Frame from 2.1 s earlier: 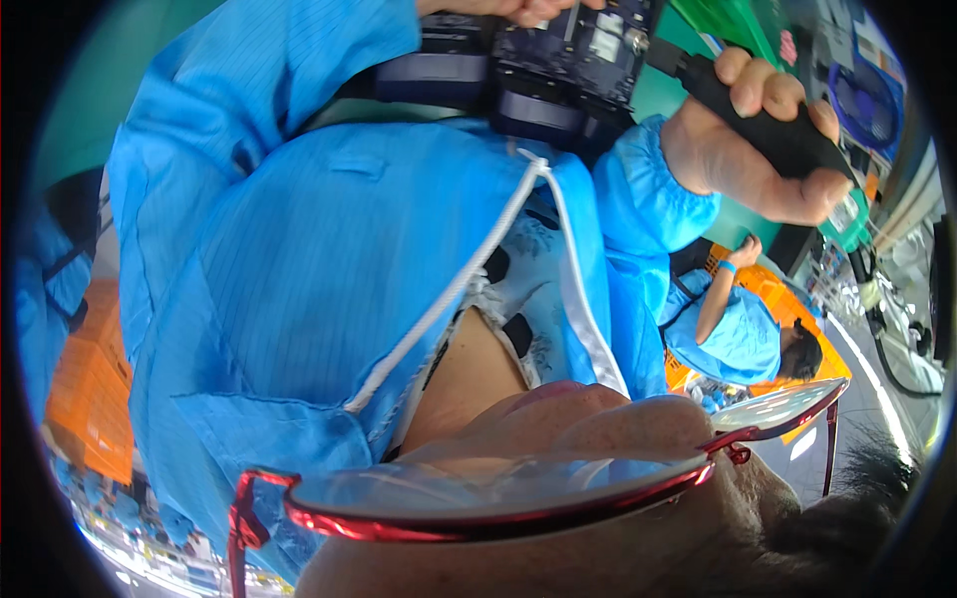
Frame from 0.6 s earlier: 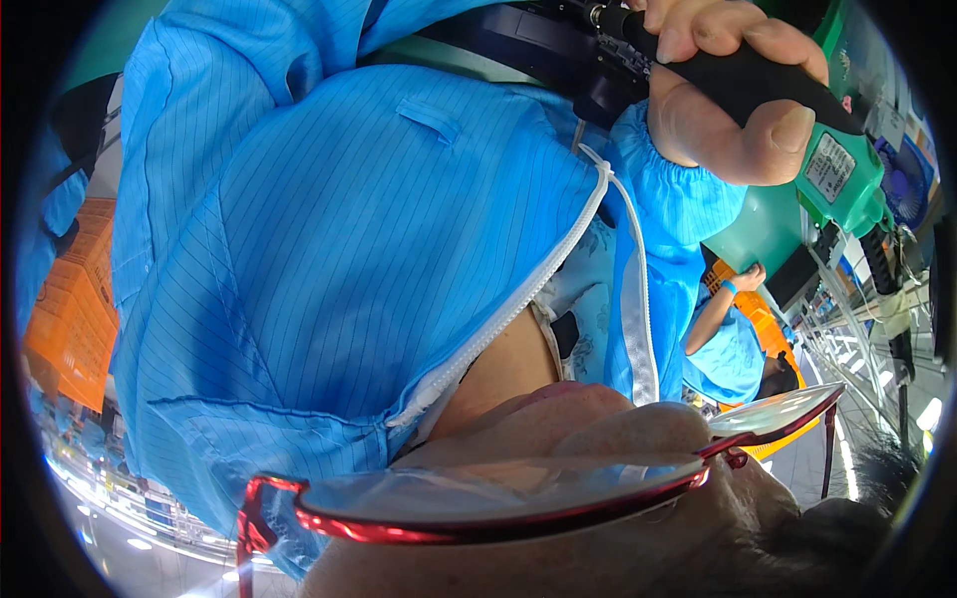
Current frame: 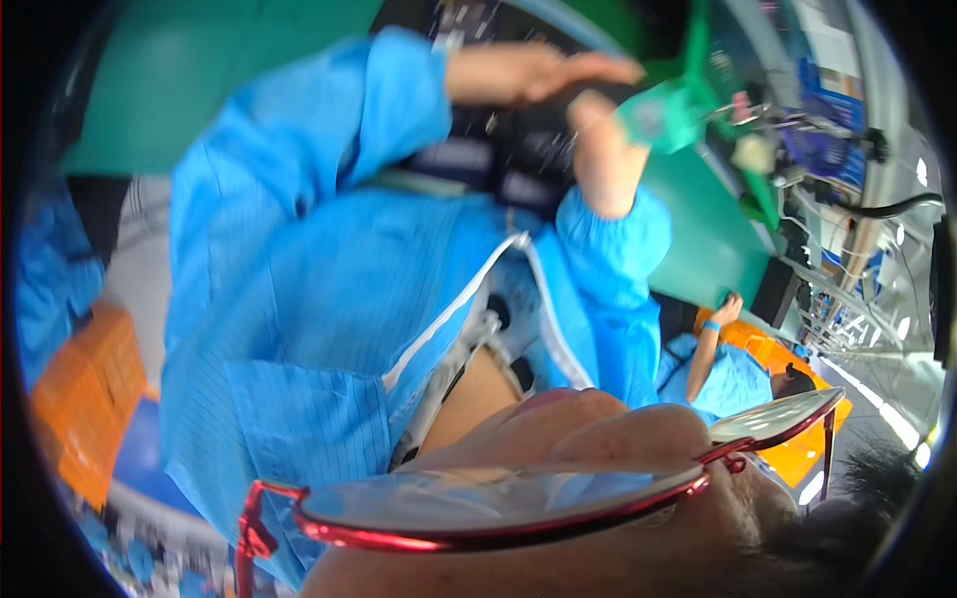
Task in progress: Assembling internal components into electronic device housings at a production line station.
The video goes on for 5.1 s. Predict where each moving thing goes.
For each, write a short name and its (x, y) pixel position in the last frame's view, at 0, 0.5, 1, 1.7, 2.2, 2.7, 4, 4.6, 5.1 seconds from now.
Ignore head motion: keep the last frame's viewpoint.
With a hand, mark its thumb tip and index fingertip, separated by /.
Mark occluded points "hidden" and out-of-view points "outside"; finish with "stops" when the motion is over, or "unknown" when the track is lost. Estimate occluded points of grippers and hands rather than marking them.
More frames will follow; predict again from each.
black and green electric screwdriver: (628, 117) (824, 115) hidden hidden hidden hidden hidden hidden hidden
left hand: (566, 92)/(594, 96) (572, 80)/(549, 104) (563, 67)/(572, 73) (721, 65)/(734, 74) (740, 84)/(742, 78) (751, 109)/(742, 107) outside/(519, 2) (509, 14)/(519, 22) (515, 44)/(524, 47)
right hand: (563, 93)/(570, 57) (835, 110)/(839, 100) outside (741, 119)/(744, 116) (754, 114)/(752, 119) (743, 118)/(735, 120) (594, 136)/(594, 133) (589, 141)/(590, 138) (572, 149)/(572, 135)

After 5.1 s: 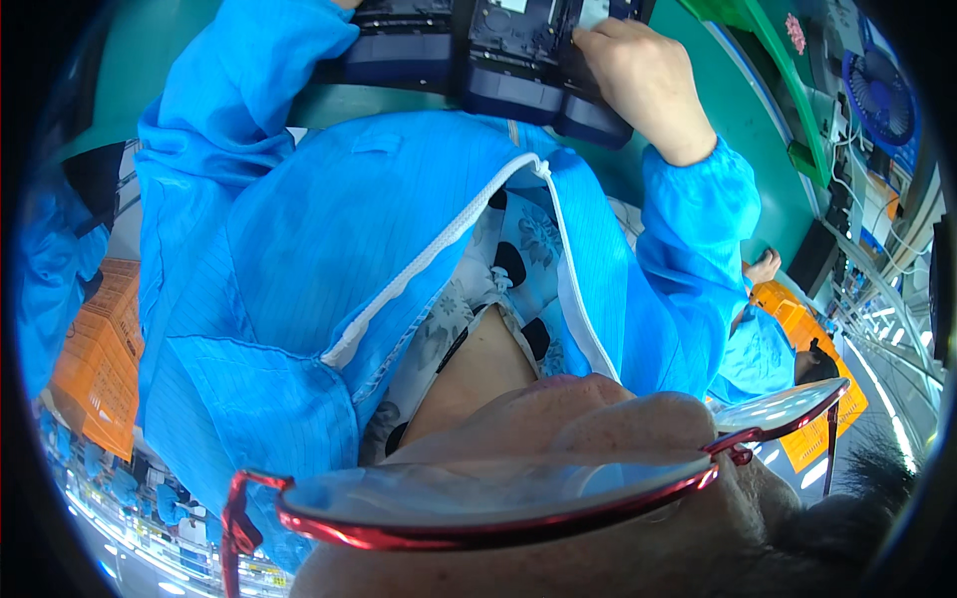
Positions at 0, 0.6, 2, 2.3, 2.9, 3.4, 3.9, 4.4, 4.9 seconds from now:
right hand: (584, 48)/(584, 32) outside (549, 3)/outside (562, 19)/(546, 8) outside outside outside outside outside

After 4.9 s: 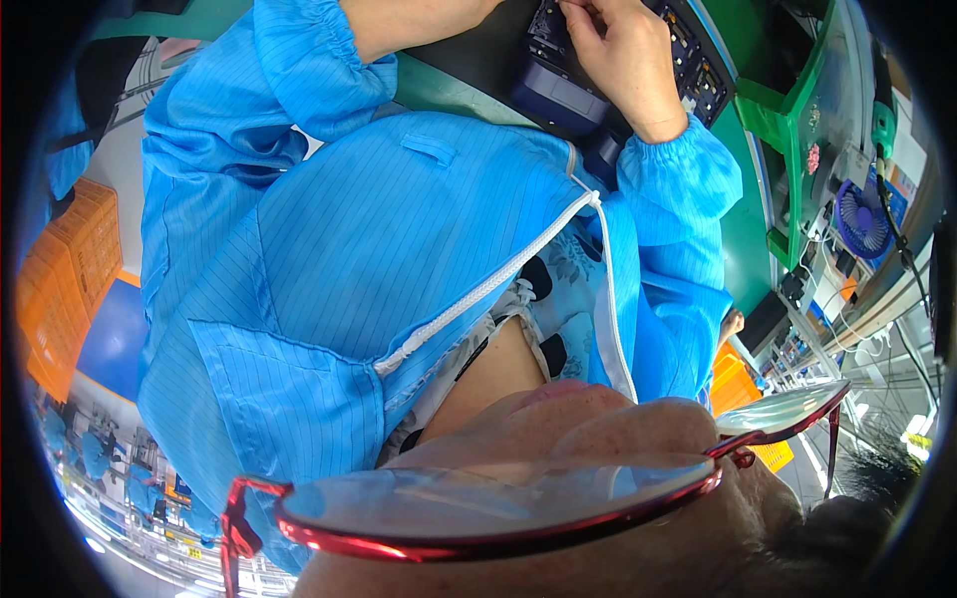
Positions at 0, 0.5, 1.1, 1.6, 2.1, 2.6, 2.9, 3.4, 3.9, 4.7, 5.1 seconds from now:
black and green electric screwdriver: (882, 111) (882, 111) (882, 111) (882, 111) (882, 111) (882, 111) (882, 111) (882, 111) (882, 111) (863, 254) (863, 244)
black tray of three device housings: (576, 63) (576, 63) (576, 63) (576, 63) (576, 63) (614, 96) (659, 127) (717, 213) (763, 361) stops
black tray of three device housings: hidden hidden outside outside outside outside outside (620, 67) (653, 115) (651, 133) (645, 142)
right hand: (577, 7)/outside (573, 29)/(576, 10) (586, 38)/(565, 8) (563, 26)/(554, 8) (695, 144)/(706, 141) (664, 166)/(659, 168) (699, 196)/(697, 201) (726, 267)/(723, 265) unknown

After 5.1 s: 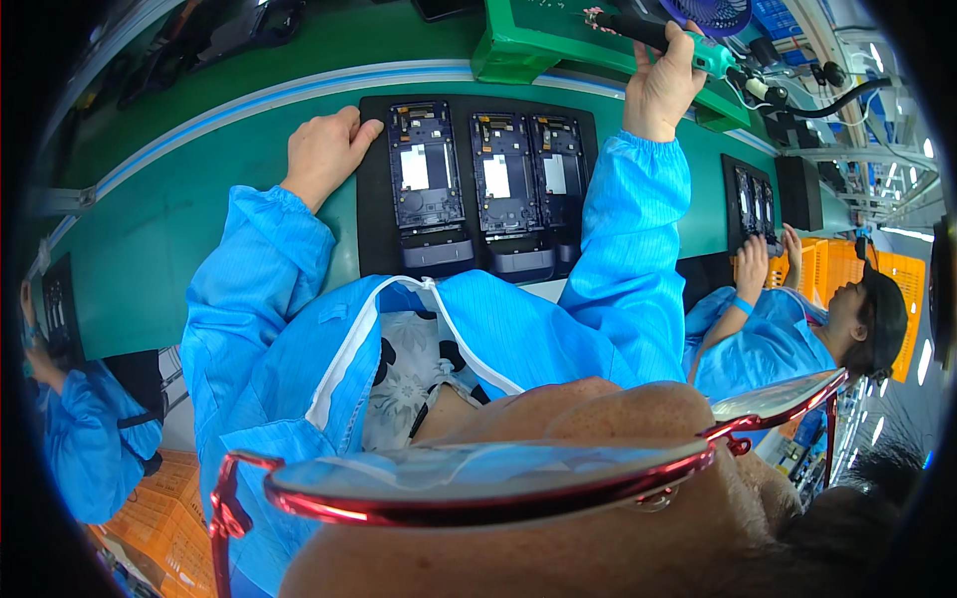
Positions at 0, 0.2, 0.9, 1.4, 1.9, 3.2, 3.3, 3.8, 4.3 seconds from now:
black and green electric screwdriver: (665, 39) (661, 39) (644, 62) (649, 112) (686, 163) (330, 62) (357, 37) (637, 91) (657, 149)
left hand: (378, 123)/(349, 138) (379, 122)/(349, 136) (423, 69)/(446, 87) (466, 111)/(475, 125) (473, 137)/(481, 145) (502, 133)/(477, 149) (510, 139)/(485, 154) (520, 150)/(523, 158) (490, 139)/(497, 163)
right hand: (672, 29)/(688, 25) (667, 29)/(681, 24) (677, 58)/(662, 37) (691, 110)/(671, 79) (701, 140)/(707, 126) (159, 160)/(177, 84) (208, 104)/(181, 70) (689, 79)/(613, 38) (715, 154)/(663, 109)

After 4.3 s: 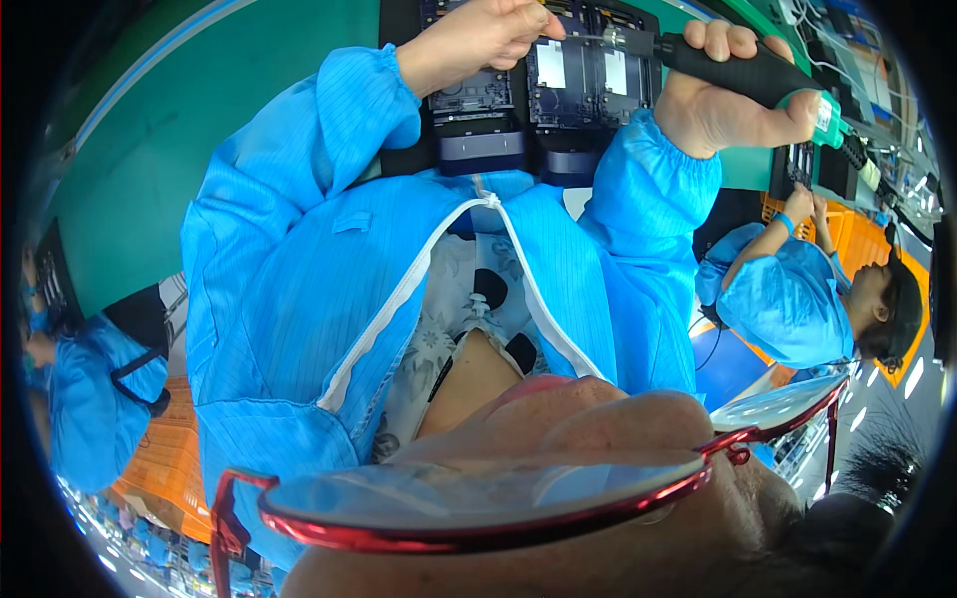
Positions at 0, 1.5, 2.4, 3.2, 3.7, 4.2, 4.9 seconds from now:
black and green electric screwdriver: (745, 75) (791, 187) (776, 215) (772, 188) (763, 189) (776, 179) (786, 136)
left hand: (547, 13)/(552, 42) (578, 34)/(586, 32) (586, 12)/(593, 29) outside/(573, 17) (569, 4)/(574, 22) (589, 34)/(593, 65) (590, 33)/(585, 70)
right hand: (819, 121)/(774, 47) (839, 229)/(824, 163) (813, 233)/(802, 192) (811, 203)/(794, 165) (803, 204)/(783, 165) (817, 197)/(795, 148) (864, 207)/(836, 108)

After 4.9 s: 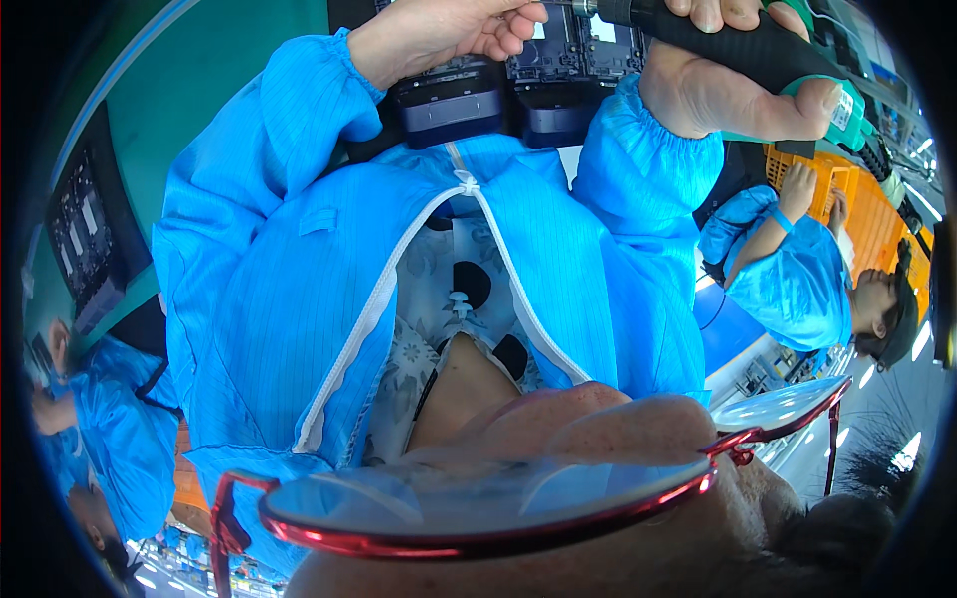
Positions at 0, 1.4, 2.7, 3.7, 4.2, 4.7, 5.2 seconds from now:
black and green electric screwdriver: (745, 49) (703, 94) (764, 58) (736, 28) (731, 17) (721, 23) (611, 15)
left hand: outside/(532, 22) outside outside/(535, 7) outside/(526, 13) outside/(523, 15) outside/(517, 21) outside
right hand: (852, 122)/(796, 11) (760, 107)/(718, 44) (854, 113)/(807, 16) (828, 70)/outside (824, 62)/outside (840, 81)/outside (763, 35)/outside

